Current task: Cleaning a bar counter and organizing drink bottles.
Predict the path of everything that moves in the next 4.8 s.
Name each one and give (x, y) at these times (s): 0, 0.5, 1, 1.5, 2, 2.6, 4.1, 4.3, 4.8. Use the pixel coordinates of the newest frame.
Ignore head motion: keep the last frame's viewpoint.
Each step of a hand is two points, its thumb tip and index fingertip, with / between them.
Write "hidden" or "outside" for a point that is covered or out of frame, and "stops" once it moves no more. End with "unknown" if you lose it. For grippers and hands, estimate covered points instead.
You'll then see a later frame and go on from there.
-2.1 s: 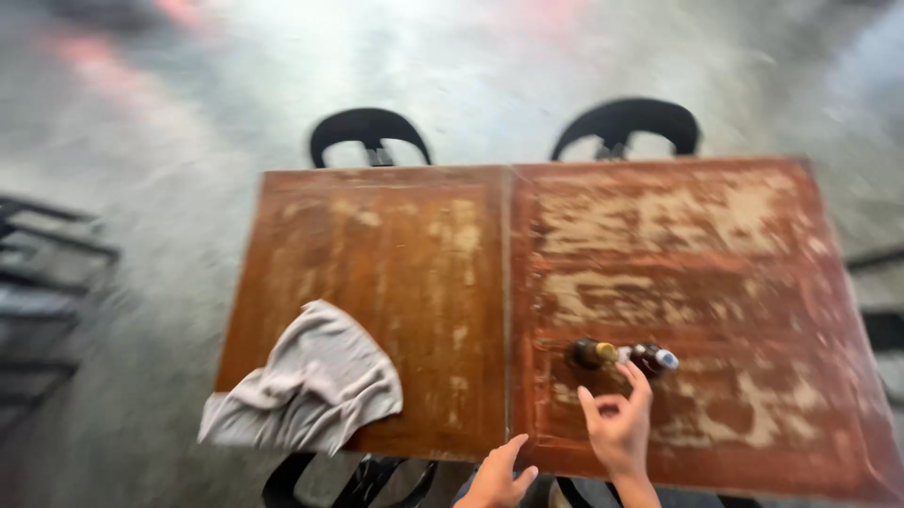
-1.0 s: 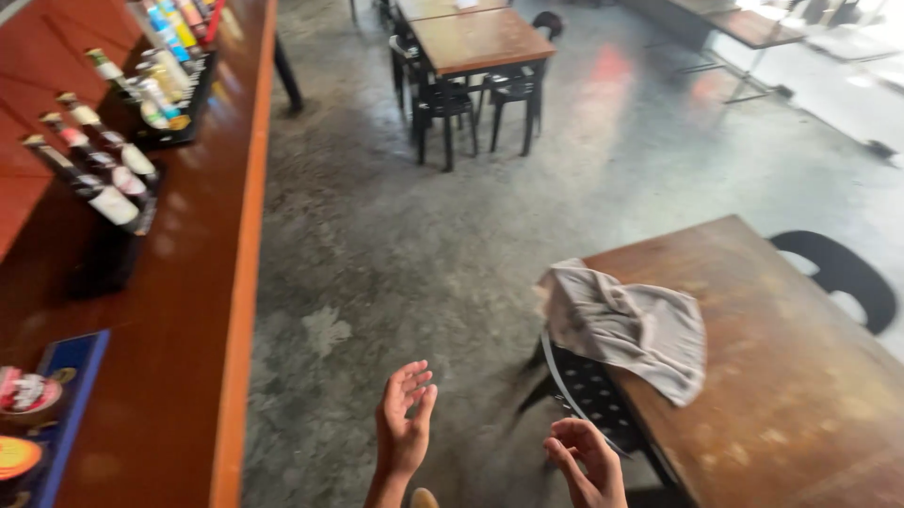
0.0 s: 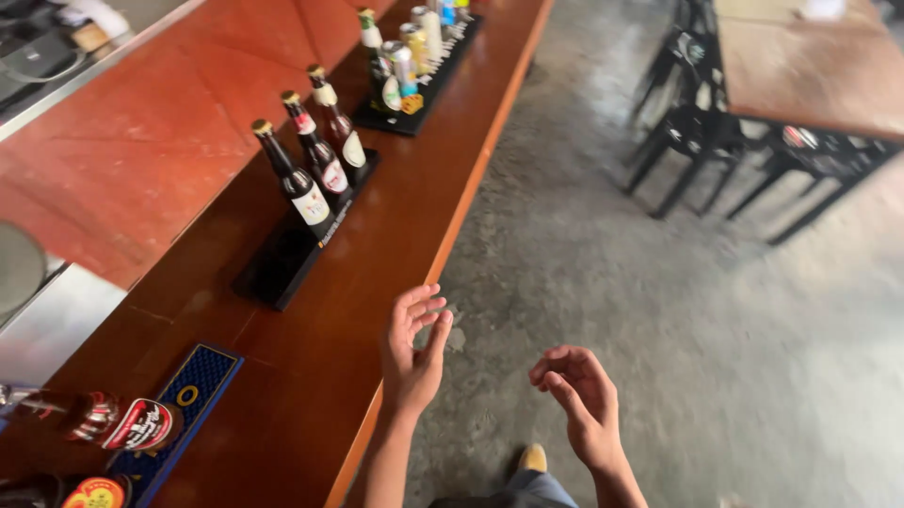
dark beer bottle with white label: (299, 188) (299, 188) (304, 194) (289, 197) (449, 177) (676, 208) outside outside outside
beer bottle with red neck label: (321, 155) (321, 155) (316, 143) (338, 117) (555, 161) (713, 340) outside outside outside
left hand: (442, 311)/(431, 291) (360, 227)/(316, 213) (335, 198)/(290, 197) (331, 198)/(295, 199) (486, 198)/(440, 167) (683, 247)/(681, 209) outside outside outside
right hand: (550, 377)/(548, 359) (461, 213)/(449, 195) (317, 162)/(318, 118) (337, 132)/(338, 102) (566, 153)/(567, 138) (715, 337)/(743, 329) outside outside outside

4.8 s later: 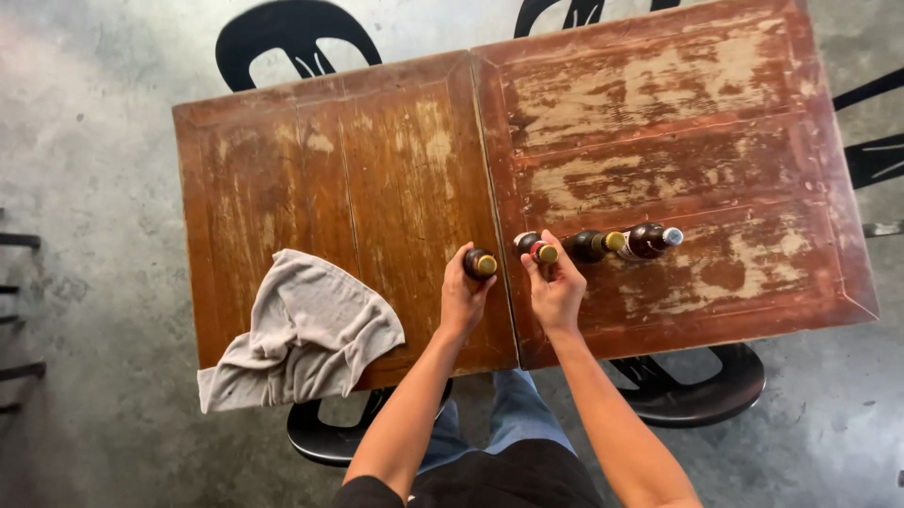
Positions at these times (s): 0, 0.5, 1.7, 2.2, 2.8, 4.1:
left hand: (492, 278)/(467, 247) (497, 273)/(462, 237) outside outside outside outside
right hand: (524, 258)/(543, 234) (519, 244)/(543, 222) outside outside outside outside

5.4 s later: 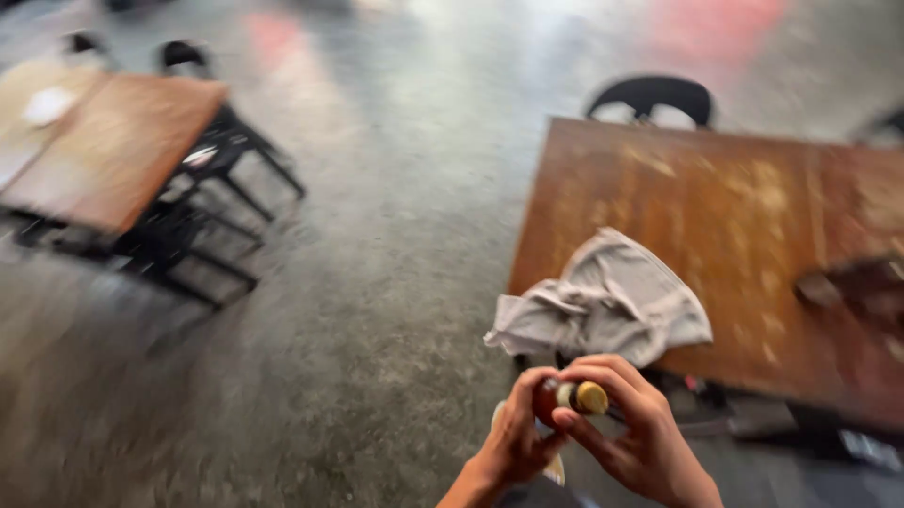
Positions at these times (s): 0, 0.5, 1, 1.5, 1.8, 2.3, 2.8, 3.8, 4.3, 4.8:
amber beer bottle with cream labels: (562, 399) (610, 366) (706, 325) (774, 288) (805, 277) (802, 271) (815, 262) (787, 275) stops
left hand: (574, 429)/(554, 376) (590, 417)/(602, 356) (677, 378)/(666, 322) (774, 350)/(742, 298) (796, 329)/(775, 284) (786, 324)/(766, 279) (782, 321)/(765, 273) (634, 385)/(604, 358) (609, 380)/(552, 364) (613, 382)/(591, 351)
right hand: (561, 411)/(569, 374) (589, 393)/(610, 369) (683, 353)/(686, 330) (749, 306)/(746, 291) (772, 292)/(774, 282) (772, 280)/(776, 271) (780, 271)/(789, 255) (725, 314)/(753, 300) (623, 373)/(617, 321) unknown

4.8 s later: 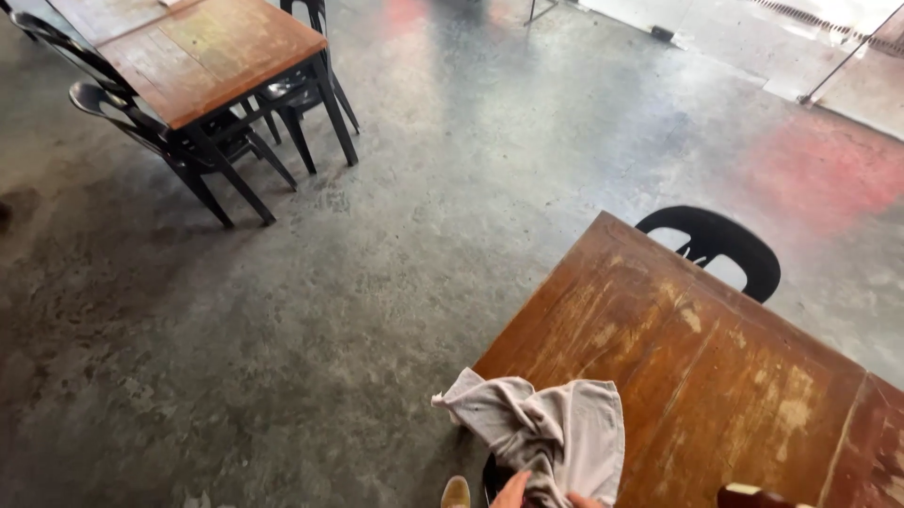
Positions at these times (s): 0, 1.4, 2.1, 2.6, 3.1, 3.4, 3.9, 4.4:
light grey cloth: (544, 430) outside outside outside outside outside outside outside
left hand: (535, 496)/(529, 452) outside outside outside outside outside outside outside

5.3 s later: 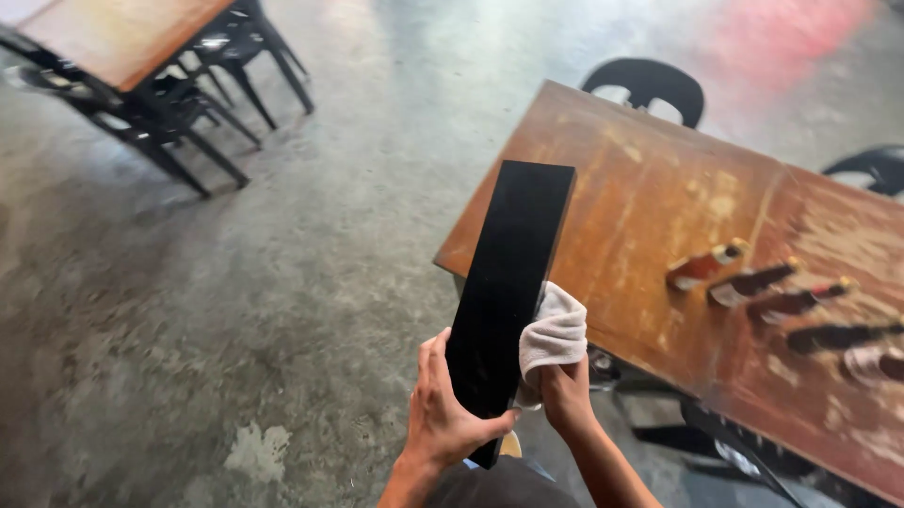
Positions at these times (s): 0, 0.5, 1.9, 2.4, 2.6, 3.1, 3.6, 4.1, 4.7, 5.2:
light grey cloth: (554, 334) (609, 352) (615, 283) (623, 241) (626, 256) (652, 197) (553, 242) (600, 200) (604, 299) (647, 275)
long black bottle holder: (506, 296) (569, 252) (638, 212) (628, 241) (602, 251) (584, 252) (502, 296) (521, 302) (565, 264) (616, 307)
left hand: (515, 416)/(449, 327) (559, 342)/(523, 274) (571, 298)/(596, 308) (580, 347)/(605, 319) (547, 340)/(565, 314) (532, 363)/(529, 283) (500, 283)/(522, 286) (504, 299)/(520, 299) (530, 273)/(527, 257) (565, 320)/(590, 307)
right hand: (542, 344)/(542, 314) (616, 354)/(609, 347) (594, 320)/(627, 260) (609, 275)/(619, 226) (617, 263)/(626, 220) (676, 141)/(630, 142) (538, 255)/(560, 227) (589, 220)/(624, 174) (593, 307)/(575, 287) (647, 313)/(644, 268)

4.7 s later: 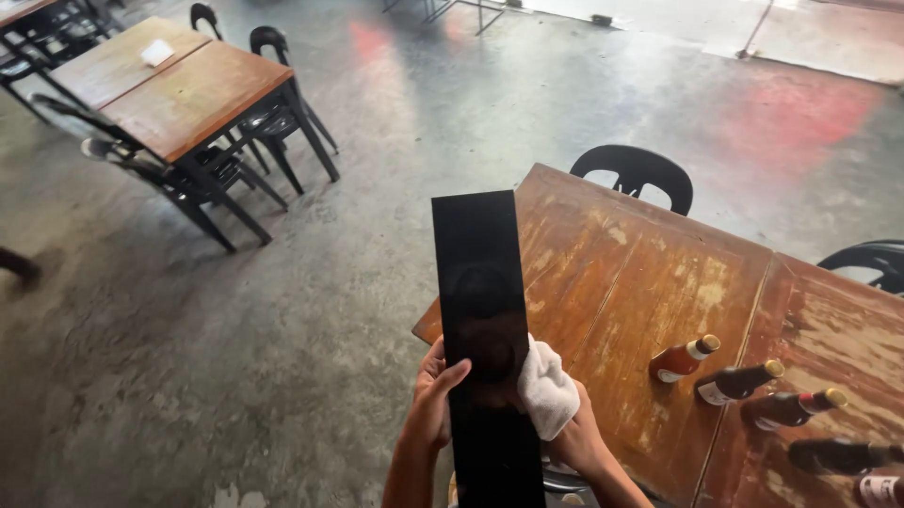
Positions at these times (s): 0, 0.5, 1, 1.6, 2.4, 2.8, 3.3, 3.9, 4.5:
light grey cloth: (547, 388) (576, 368) (543, 346) (503, 355) (446, 284) (455, 370) (504, 378) (503, 397) (586, 370)
long black bottle holder: (487, 350) (539, 395) (527, 382) (488, 377) (449, 373) (458, 356) (461, 386) (524, 361) (549, 348)
left hand: (467, 354)/(470, 338) (507, 406)/(536, 394) (502, 377)/(538, 363) (457, 361)/(498, 360) (424, 343)/(464, 348) (428, 338)/(449, 331) (466, 378)/(473, 355) (501, 345)/(512, 343) (526, 346)/(538, 339)
right hand: (532, 395)/(521, 372) (575, 409)/(573, 361) (532, 383)/(531, 321) (486, 370)/(482, 344) (445, 296)/(446, 274) (444, 372)/(457, 339) (505, 372)/(507, 345) (504, 431)/(498, 360) (574, 420)/(572, 357)

